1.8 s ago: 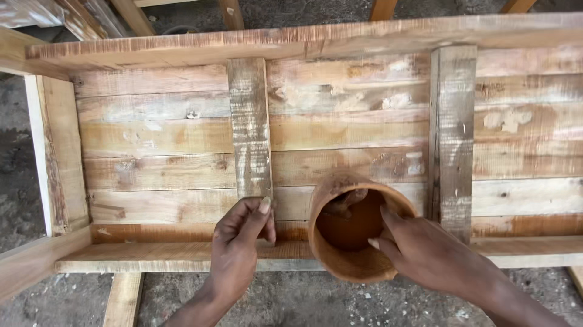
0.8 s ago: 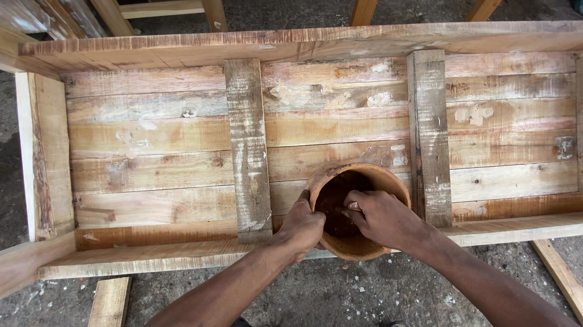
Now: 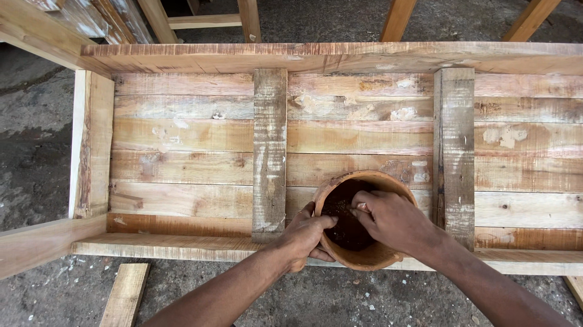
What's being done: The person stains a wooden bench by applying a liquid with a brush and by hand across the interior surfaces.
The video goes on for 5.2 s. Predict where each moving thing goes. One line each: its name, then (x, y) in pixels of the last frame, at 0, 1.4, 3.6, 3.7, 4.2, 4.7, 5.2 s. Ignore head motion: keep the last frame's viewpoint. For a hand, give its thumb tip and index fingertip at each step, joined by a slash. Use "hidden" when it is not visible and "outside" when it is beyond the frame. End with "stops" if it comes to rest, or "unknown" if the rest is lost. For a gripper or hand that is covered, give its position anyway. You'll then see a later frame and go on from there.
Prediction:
orange-stained round pot: (364, 220) (285, 281) (307, 296) (301, 296) (296, 290) (301, 282) (299, 309)
wide paintbrush: (361, 212) (257, 322) outside outside (273, 318) (272, 324) outside
left hand: (337, 219)/(329, 219) outside outside outside outside outside outside
right hand: (355, 212)/(355, 209) outside outside outside (269, 323)/(274, 320) outside outside

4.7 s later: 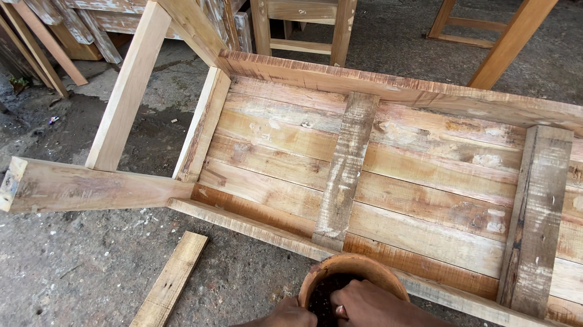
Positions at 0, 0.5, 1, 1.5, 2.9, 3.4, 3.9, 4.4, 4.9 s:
orange-stained round pot: (352, 293) (355, 315) (354, 310) (354, 311) (343, 308) (343, 308) (342, 307) (337, 305) (338, 318)
wide paintbrush: (341, 312) (332, 311) (340, 291) (343, 307) (345, 301) (347, 304) (369, 289) (367, 247) (382, 176)
left hand: (309, 323)/(304, 321) (315, 326)/(326, 326) (317, 325)/(326, 324) outside (307, 324)/(313, 318) (311, 326)/(306, 321) (305, 325)/(302, 313) (303, 324)/(299, 312) outside/(309, 325)
right hand: (335, 318)/(350, 321) (328, 317)/(334, 325) (340, 292)/(338, 295) (345, 314)/(344, 321) (329, 300)/(345, 301) (327, 301)/(327, 284) (358, 279)/(358, 275) (360, 223)/(363, 233) (394, 170)/(389, 175)

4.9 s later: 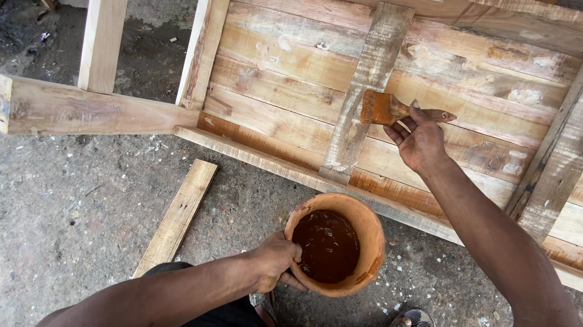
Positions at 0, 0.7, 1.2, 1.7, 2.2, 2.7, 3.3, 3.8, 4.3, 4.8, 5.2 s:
orange-stained round pot: (334, 244) (326, 265) (269, 241) (237, 208) (245, 207) (237, 205) (247, 205) (258, 197) (263, 205) (267, 212) (246, 193)
wide paintbrush: (397, 110) (386, 105) (341, 122) (303, 112) (283, 112) (268, 96) (257, 31) (259, 9) outside (347, 4) outside
left hand: (299, 258)/(307, 248) (284, 281)/(287, 254) (241, 255)/(241, 246) (211, 220)/(219, 201) (224, 220)/(227, 211) (217, 210)/(221, 207) (226, 191)/(224, 192) (238, 201)/(234, 193) unknown
right hand: (412, 103)/(406, 109) (400, 96)/(396, 102) (351, 115)/(347, 120) (311, 111)/(314, 118) (291, 111)/(290, 111) (271, 96)/(275, 96) (256, 26)/(265, 24) (256, 0)/outside outside (345, 3)/outside outside

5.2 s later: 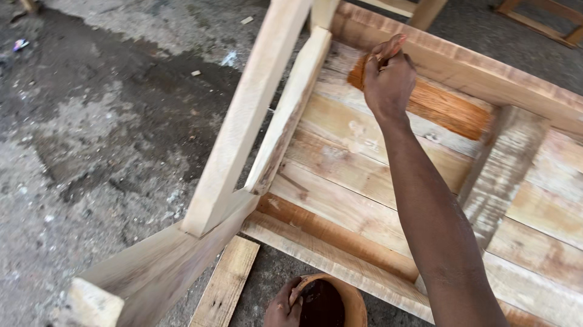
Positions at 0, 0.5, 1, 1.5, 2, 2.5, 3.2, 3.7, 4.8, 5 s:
wide paintbrush: (373, 64) (344, 54) (494, 100) (403, 95) (477, 113) (473, 113) (433, 90) (353, 38) (363, 52) (363, 50)
right hand: (376, 58)/(373, 56) (341, 47)/(340, 44) (490, 101)/(485, 95) (397, 89)/(406, 86) (476, 118)/(475, 106) (453, 104)/(462, 106) (424, 80)/(420, 80) (354, 40)/(345, 39) (355, 55)/(362, 45) (358, 51)/(360, 43)

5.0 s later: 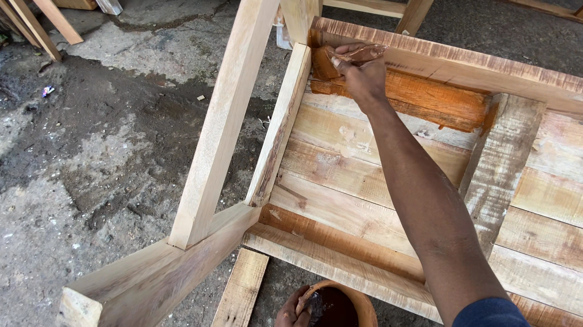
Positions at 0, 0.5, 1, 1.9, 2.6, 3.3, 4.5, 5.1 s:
orange-stained round pot: (336, 307) (337, 310) (336, 307) (340, 323) (340, 325) (338, 324) stops
wide paintbrush: (339, 60) (332, 77) (333, 87) (339, 90) (341, 86) (353, 93) (464, 109) (464, 130)
right hand: (335, 61)/(335, 54) (330, 74)/(329, 68) (329, 92)/(337, 84) (334, 91)/(332, 91) (331, 87)/(332, 83) (347, 86)/(341, 95) (446, 102)/(461, 100) (443, 142)/(453, 141)

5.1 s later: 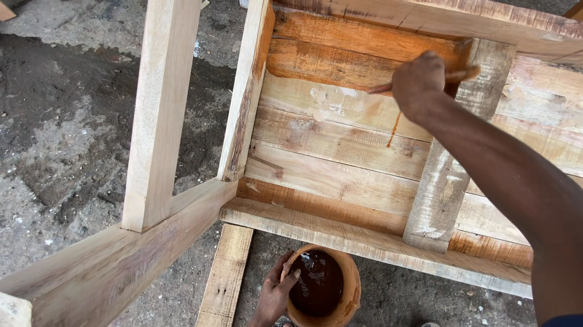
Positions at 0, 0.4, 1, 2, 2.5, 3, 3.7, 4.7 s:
orange-stained round pot: (321, 285) (321, 280) (322, 261) hidden hidden (323, 265) (322, 272) (320, 273)
wide paintbrush: (437, 79) (384, 70) (317, 41) (367, 94) hidden hidden hidden (330, 303)
right hand: (417, 94)/(427, 92) (377, 68)/(376, 77) (304, 42)/(310, 44) (357, 94)/(357, 89) unknown

